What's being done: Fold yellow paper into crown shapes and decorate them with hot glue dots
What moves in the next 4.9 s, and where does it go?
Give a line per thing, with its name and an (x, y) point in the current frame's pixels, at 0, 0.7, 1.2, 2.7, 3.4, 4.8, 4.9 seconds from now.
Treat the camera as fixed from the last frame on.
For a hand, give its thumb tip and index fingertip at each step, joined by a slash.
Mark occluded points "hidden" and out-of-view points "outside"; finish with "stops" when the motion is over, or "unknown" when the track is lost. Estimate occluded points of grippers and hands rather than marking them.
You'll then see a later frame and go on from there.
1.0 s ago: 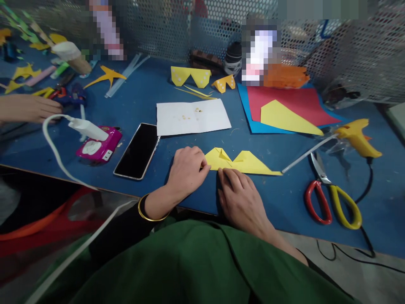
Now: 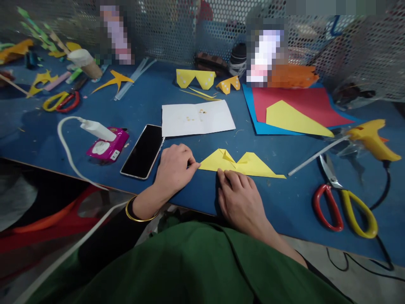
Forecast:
left hand: (198, 162)/(192, 167) (217, 192)/(220, 172) (238, 207)/(231, 171) (241, 214)/(233, 174) (238, 209)/(233, 173) (206, 186)/(203, 166) (204, 185)/(201, 166)
right hand: (221, 187)/(218, 170) (223, 188)/(220, 171) (245, 188)/(244, 172) (256, 190)/(266, 169) (267, 189)/(274, 174) stops

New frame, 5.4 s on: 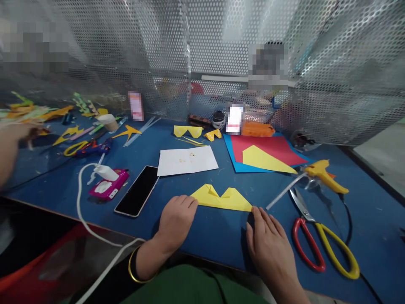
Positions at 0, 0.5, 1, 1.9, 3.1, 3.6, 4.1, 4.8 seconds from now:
left hand: (191, 204)/(196, 204) (225, 229)/(220, 204) (222, 225)/(222, 206) (222, 226)/(221, 205) (225, 237)/(221, 207) (226, 237)/(222, 206) (216, 229)/(210, 203) (222, 219)/(226, 202)
right hand: (248, 224)/(251, 209) (241, 225)/(247, 205) (227, 225)/(231, 205) (223, 230)/(225, 206) (228, 229)/(228, 206) (251, 229)/(260, 206) (225, 229)/(224, 205) (223, 223)/(225, 203)

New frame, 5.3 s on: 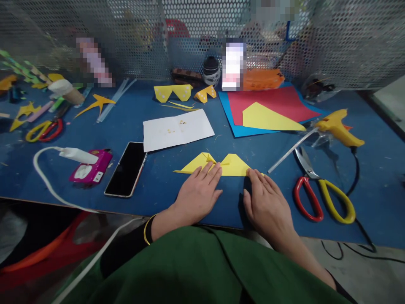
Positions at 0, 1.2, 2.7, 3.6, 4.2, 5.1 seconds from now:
left hand: (222, 189)/(222, 169) (187, 185)/(187, 170) (215, 171)/(212, 176) (216, 164)/(209, 169) (219, 173)/(217, 173) (232, 200)/(225, 172)
right hand: (245, 190)/(248, 171) (252, 191)/(255, 173) (228, 171)/(226, 175) (230, 167)/(228, 171) (229, 169)/(233, 164) (236, 168)/(237, 163)

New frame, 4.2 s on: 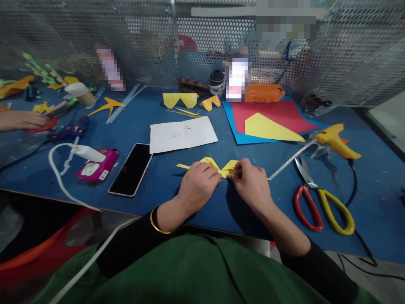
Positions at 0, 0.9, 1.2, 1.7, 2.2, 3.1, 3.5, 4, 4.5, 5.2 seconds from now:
left hand: (222, 178)/(220, 178) (233, 206)/(227, 177) (237, 208)/(229, 177) (238, 209)/(231, 177) (239, 209)/(232, 177) (235, 206)/(231, 178) (234, 212)/(225, 178) (230, 208)/(227, 180) (211, 173)/(208, 175) (203, 169)/(199, 172)
right hand: (231, 175)/(235, 169) (238, 174)/(239, 169) (244, 174)/(245, 172) (250, 174)/(248, 168) (255, 174)/(251, 172) (241, 191)/(232, 178) (243, 196)/(238, 178) (236, 193)/(228, 176) (217, 194)/(217, 178) (218, 193)/(215, 178)

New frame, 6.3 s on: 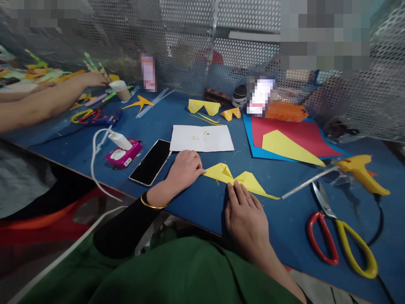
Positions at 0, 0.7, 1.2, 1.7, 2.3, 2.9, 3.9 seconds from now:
left hand: (205, 166)/(198, 171) (228, 204)/(228, 184) (203, 187)/(204, 171) (228, 204)/(232, 186) (235, 206)/(235, 185) (209, 188)/(207, 172) (240, 211)/(237, 185)
right hand: (231, 201)/(229, 184) (231, 203)/(231, 186) (232, 204)/(231, 185) (232, 204)/(232, 185) (249, 205)/(252, 185) (233, 204)/(234, 185) (251, 208)/(256, 185)

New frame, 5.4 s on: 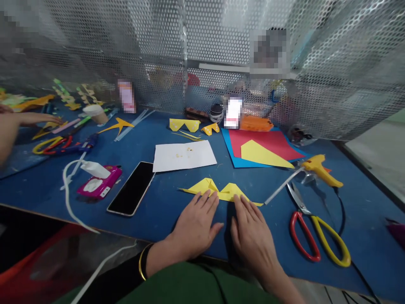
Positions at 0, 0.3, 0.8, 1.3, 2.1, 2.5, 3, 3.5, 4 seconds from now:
left hand: (224, 224)/(220, 200) (219, 221)/(221, 199) (223, 223)/(218, 198) (205, 216)/(193, 189) (221, 219)/(221, 199) (195, 210)/(194, 192) (207, 200)/(208, 200) (214, 198)/(220, 188) (218, 199)/(218, 200)
right hand: (234, 218)/(234, 198) (223, 217)/(221, 198) (247, 218)/(249, 200) (246, 218)/(248, 200) (231, 217)/(233, 198) (249, 219)/(250, 197) (248, 215)/(246, 202) (235, 204)/(231, 205) (232, 203)/(230, 204)

